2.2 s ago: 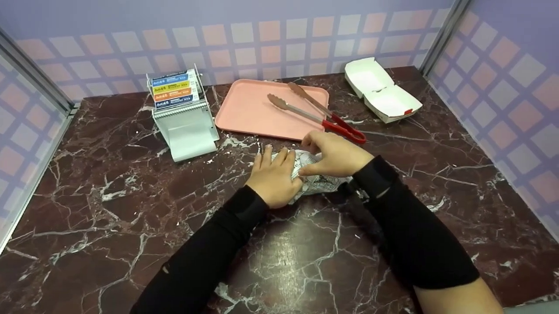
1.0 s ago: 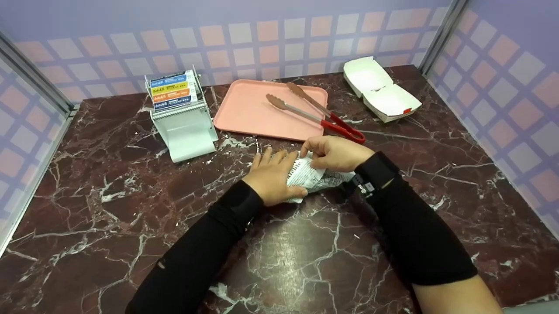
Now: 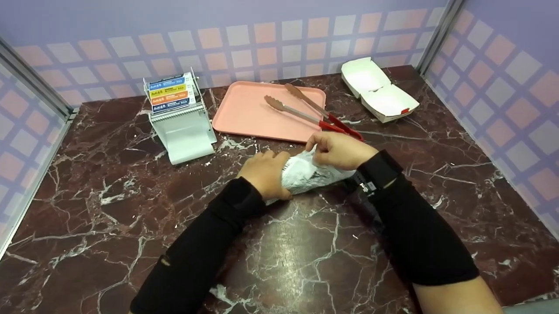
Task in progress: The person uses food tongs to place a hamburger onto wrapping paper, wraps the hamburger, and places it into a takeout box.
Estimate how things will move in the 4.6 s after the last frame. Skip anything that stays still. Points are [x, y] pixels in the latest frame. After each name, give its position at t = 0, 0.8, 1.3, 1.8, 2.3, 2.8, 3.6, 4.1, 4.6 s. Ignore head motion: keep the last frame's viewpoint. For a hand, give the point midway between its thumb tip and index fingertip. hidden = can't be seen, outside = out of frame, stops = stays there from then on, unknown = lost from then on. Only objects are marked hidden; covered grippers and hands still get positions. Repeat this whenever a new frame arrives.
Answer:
hamburger wrapped in printed paper: [300, 174] [290, 173] [284, 169] [283, 167] [278, 168] [269, 170] [266, 174] stops
left hand: [287, 174] [273, 173] [267, 167] [268, 164] [267, 166] [275, 167] [269, 147] [255, 160] [252, 167]

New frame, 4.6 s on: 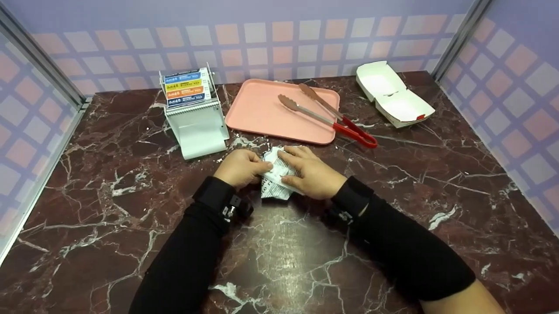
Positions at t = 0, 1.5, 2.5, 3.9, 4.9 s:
left hand: [265, 166] [283, 169] [281, 170] [183, 136] [188, 133]
right hand: [277, 162] [277, 170] [277, 171] [288, 170] [288, 170]

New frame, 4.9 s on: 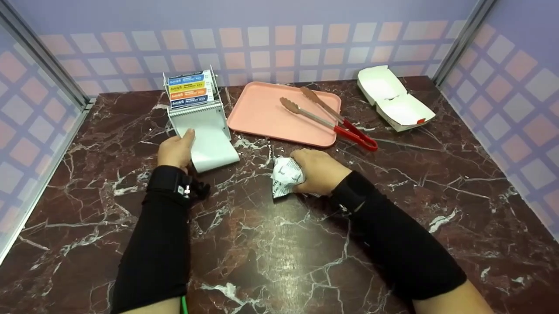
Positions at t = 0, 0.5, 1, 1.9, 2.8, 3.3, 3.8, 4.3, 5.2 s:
left hand: [190, 134] [187, 130] [190, 136] [188, 144] [189, 142] [165, 110] [167, 105] [166, 103] [174, 96]

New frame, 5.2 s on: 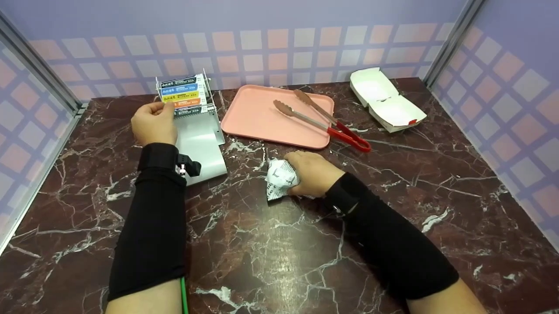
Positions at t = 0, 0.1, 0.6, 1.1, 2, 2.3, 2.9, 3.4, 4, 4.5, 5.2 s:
dark label sticker: [187, 111] [187, 111] [188, 109] [196, 106] [270, 158] [274, 167] [274, 168] [275, 168] [278, 168] hidden hidden
left hand: [166, 100] [167, 101] [163, 101] [177, 96] [251, 151] [255, 159] [257, 165] [263, 166] [267, 166] [277, 164] [272, 169]

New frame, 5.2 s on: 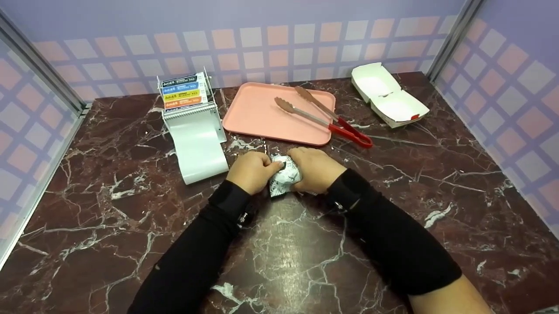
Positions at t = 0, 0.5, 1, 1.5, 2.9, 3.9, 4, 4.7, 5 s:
hamburger wrapped in printed paper: [285, 175] [285, 172] [286, 170] [284, 172] [285, 172] [327, 164] [328, 164] [337, 163] [337, 163]
dark label sticker: hidden hidden hidden [279, 164] [279, 163] [320, 156] stops
left hand: [273, 166] [275, 162] [276, 151] [267, 138] [261, 135] stops
right hand: [287, 171] [287, 168] [285, 167] [288, 169] [281, 166] [323, 157] [322, 157] [390, 111] [384, 119]

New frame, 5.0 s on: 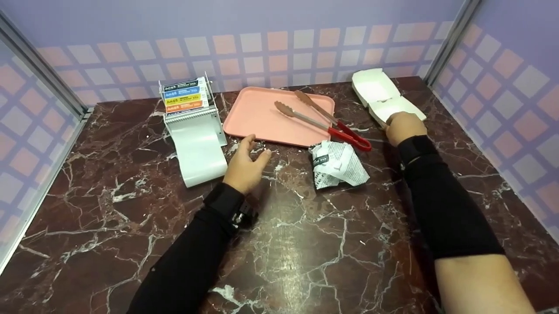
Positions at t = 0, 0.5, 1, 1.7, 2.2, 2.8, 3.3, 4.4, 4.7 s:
white clamshell takeout box: [386, 99] [382, 89] [313, 90] [274, 160] [275, 164] [272, 157] [276, 163] stops
dark label sticker: [321, 160] [321, 160] [321, 160] [321, 160] [321, 160] [320, 160] [321, 160] [321, 156] [322, 149]
left hand: [259, 138] [258, 137] [239, 125] [242, 146] [243, 163] [240, 164] [248, 165] [256, 163] [257, 161]
right hand: [382, 123] [385, 110] [345, 119] [326, 149] [323, 141] [327, 155] [327, 158] [327, 157] [326, 151]

